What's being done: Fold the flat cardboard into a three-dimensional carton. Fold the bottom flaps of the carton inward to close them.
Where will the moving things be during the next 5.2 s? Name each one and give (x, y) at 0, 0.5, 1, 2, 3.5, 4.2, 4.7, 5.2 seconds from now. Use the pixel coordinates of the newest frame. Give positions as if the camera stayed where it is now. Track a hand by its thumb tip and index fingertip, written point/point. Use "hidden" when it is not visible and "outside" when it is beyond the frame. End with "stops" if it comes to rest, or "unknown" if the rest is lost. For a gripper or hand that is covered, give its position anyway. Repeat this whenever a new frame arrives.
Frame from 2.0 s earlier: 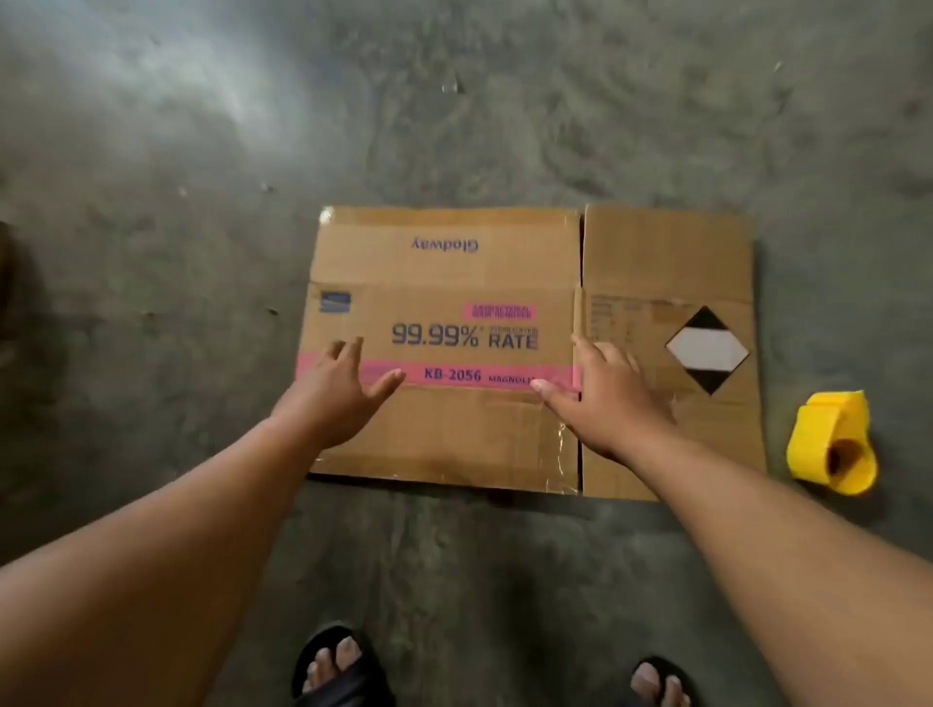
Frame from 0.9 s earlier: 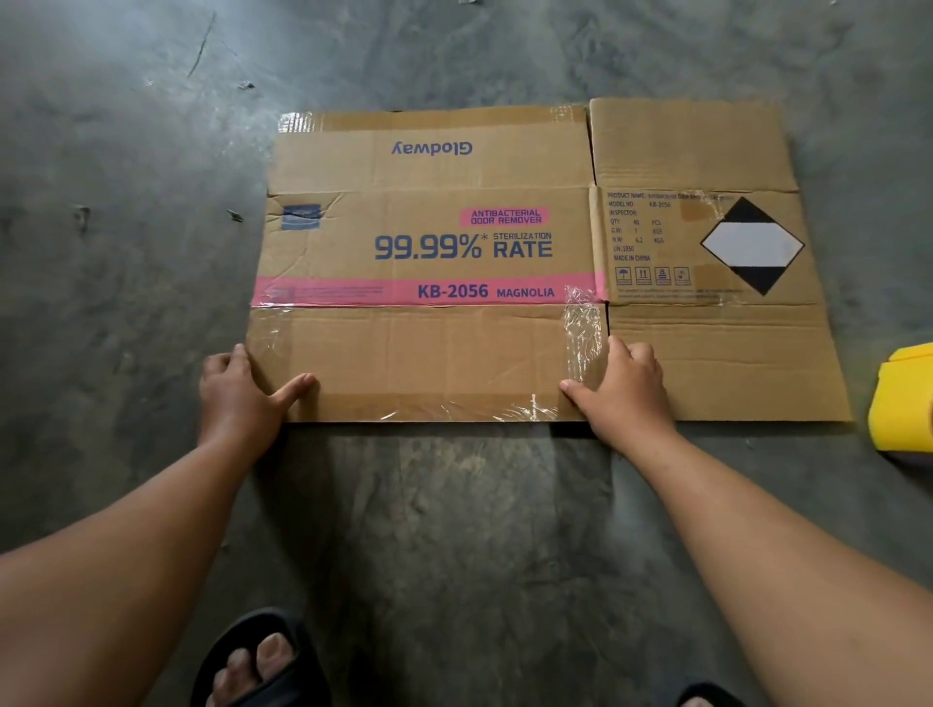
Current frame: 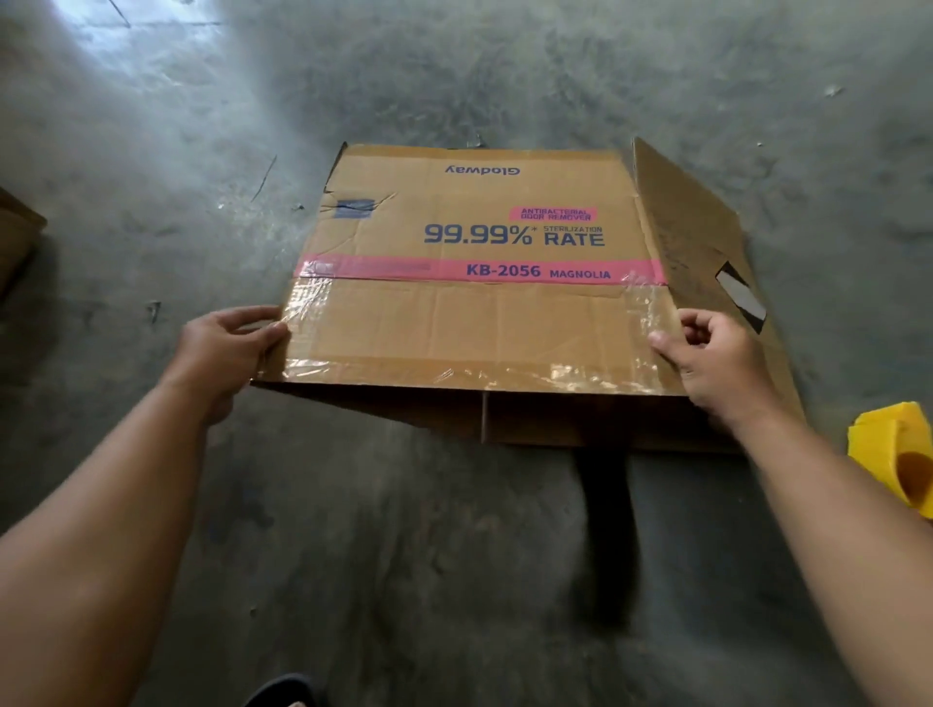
brown cardboard carton: (518, 292) (552, 229) (553, 222) (547, 221) (615, 235) (594, 223) (599, 226) (585, 231)
left hand: (289, 325)/(287, 316) (304, 195)/(303, 180) (322, 212)/(307, 189) (367, 312)/(342, 293) outside outside (460, 71)/(446, 8) (472, 177)/(463, 101)
right hand: (648, 333)/(666, 315) (817, 209)/(809, 192) (771, 222)/(792, 207) (732, 317)/(747, 295) outside outside outside outside

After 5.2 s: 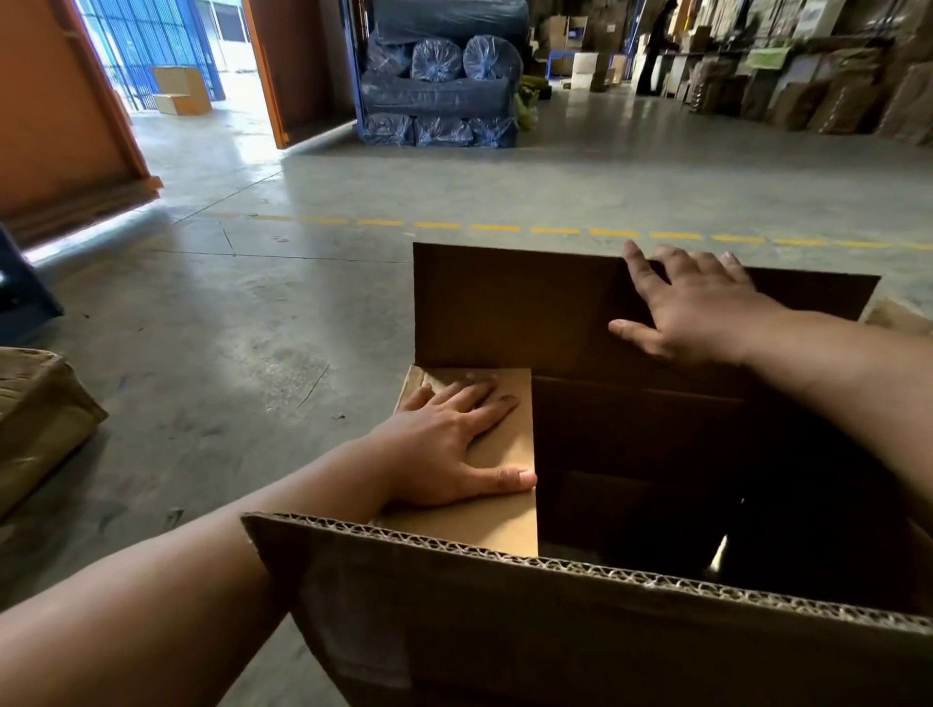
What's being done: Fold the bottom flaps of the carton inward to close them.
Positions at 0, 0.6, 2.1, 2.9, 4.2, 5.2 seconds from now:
brown cardboard carton: (634, 518) (652, 532) (670, 552) (636, 531) (637, 563) (633, 574)
left hand: (528, 476)/(516, 391) (531, 477)/(518, 391) (715, 308)/(699, 246) (722, 314)/(695, 243) (613, 573)/(587, 460) (647, 521)/(587, 433)
right hand: (609, 320)/(627, 239) (615, 332)/(636, 245) (920, 397)/(813, 352) (767, 464)/(752, 401) (712, 565)/(702, 482) (771, 548)/(747, 460)

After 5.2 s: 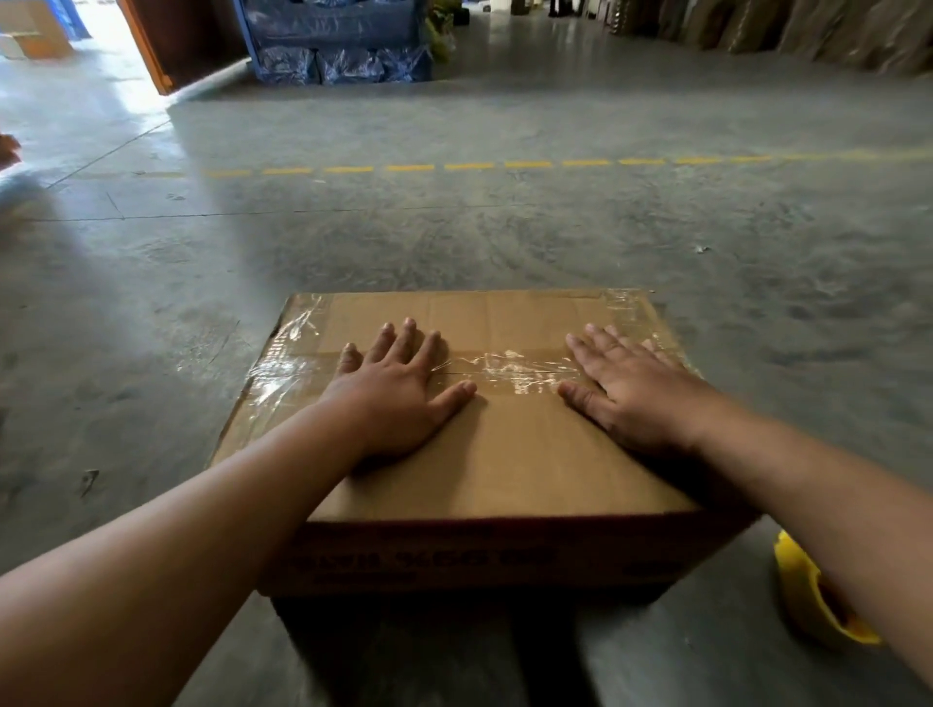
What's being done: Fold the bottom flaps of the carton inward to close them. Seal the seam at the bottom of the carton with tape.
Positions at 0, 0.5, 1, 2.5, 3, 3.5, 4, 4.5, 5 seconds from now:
yellow tape dispenser: (819, 590) (819, 590) (823, 558) (421, 307) (405, 327) (418, 329) (417, 335) (427, 339) (429, 342)
left hand: (474, 383)/(440, 327) (759, 409)/(713, 345) (761, 410)/(714, 345) (340, 321)/(366, 331) (337, 326)/(342, 339) (218, 333)/(219, 349) (221, 365)/(218, 378) (236, 375)/(244, 387) (373, 414)/(334, 321)
right hand: (562, 386)/(567, 331) (764, 438)/(760, 449) (792, 560)/(815, 524) (390, 251)/(388, 266) (387, 339)/(382, 287) (391, 341)/(384, 288) (382, 344)/(385, 291) (395, 343)/(385, 290) (397, 351)/(390, 292)

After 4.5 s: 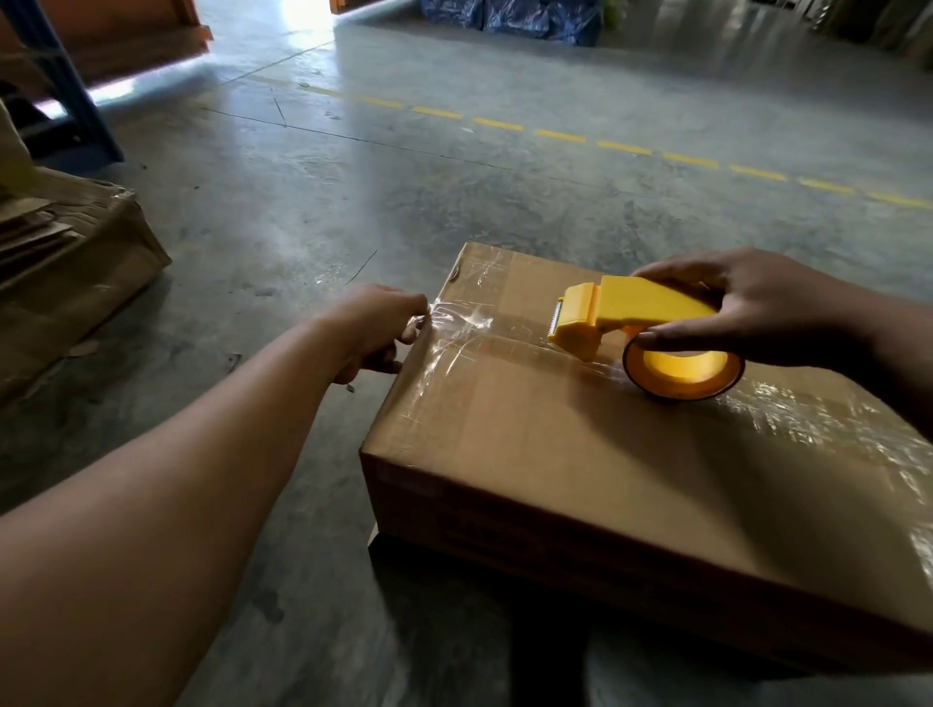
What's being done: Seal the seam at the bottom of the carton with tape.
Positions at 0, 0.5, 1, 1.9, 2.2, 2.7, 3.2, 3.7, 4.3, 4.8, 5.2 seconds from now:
yellow tape dispenser: (653, 332) (681, 346) outside outside outside outside outside outside outside outside outside
left hand: (424, 311)/(426, 324) (596, 400)/(550, 285) (594, 412)/(549, 306) (806, 488)/(721, 355) (851, 500)/(754, 358) outside/(832, 380) outside outside outside outside (902, 316)/(878, 353)
right hand: (650, 331)/(622, 266) (649, 341)/(627, 271) (868, 397)/(820, 317) outside outside outside outside outside outside outside outside

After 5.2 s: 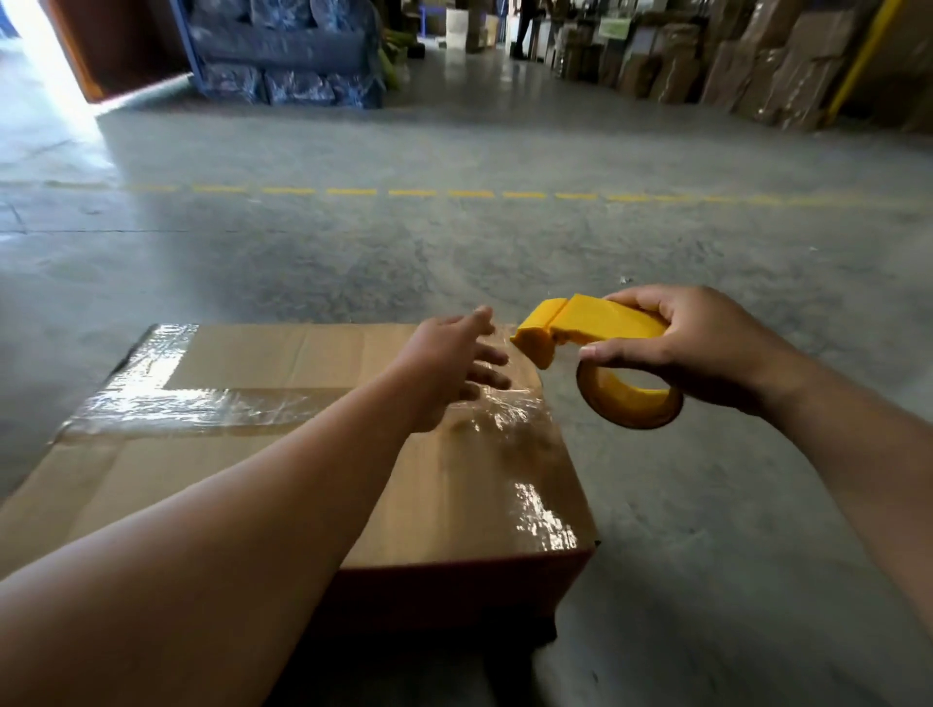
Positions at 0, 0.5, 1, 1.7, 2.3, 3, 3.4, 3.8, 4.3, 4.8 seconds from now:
yellow tape dispenser: (601, 350) (459, 349) (451, 359) (514, 385) (516, 376) (511, 398) (523, 450) (525, 471) (546, 594) (555, 643)
left hand: (485, 310)/(496, 339) (400, 330)/(418, 346) (400, 351)/(416, 359) (495, 310)/(495, 315) (498, 319)/(500, 322) (521, 338)/(520, 317) (522, 347)/(521, 316) (528, 375)/(538, 336) (539, 412)/(540, 358) (544, 468)/(544, 389)
right hand: (582, 352)/(591, 308) (427, 353)/(456, 299) (426, 361)/(459, 317) (484, 375)/(534, 381) (483, 371)/(535, 380) (486, 380)/(541, 395) (499, 432)/(554, 458) (501, 451)/(560, 466) (511, 583)/(577, 573) (512, 640)/(596, 610)

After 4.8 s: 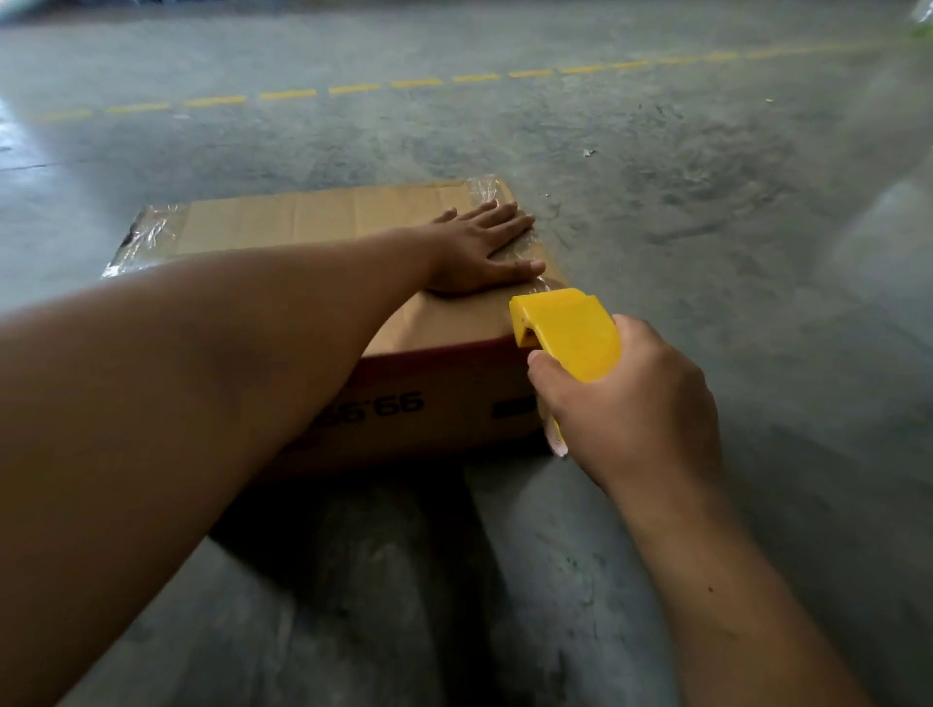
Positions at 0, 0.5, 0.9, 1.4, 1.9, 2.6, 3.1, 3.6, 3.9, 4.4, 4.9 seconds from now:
yellow tape dispenser: (566, 350) (583, 419) (571, 429) (566, 448) (587, 355) (343, 262) (290, 331) (131, 287) (46, 242) (40, 237) (48, 233)
left hand: (538, 267)/(528, 213) (538, 279)/(530, 220) (537, 274)/(528, 218) (538, 276)/(527, 216) (491, 269)/(493, 237) (292, 210)/(322, 271) (241, 278)/(272, 305) (167, 274)/(184, 272) (103, 190)/(116, 202) (158, 183)/(157, 193) (183, 197)/(186, 207)
right hand: (534, 343)/(593, 331) (549, 421)/(607, 390) (540, 428)/(592, 402) (551, 422)/(584, 445) (558, 351)/(602, 325) (302, 261)/(366, 195) (240, 346)/(316, 250) (57, 290)/(160, 229) outside/(83, 197) (20, 219)/(96, 176) (22, 210)/(104, 173)

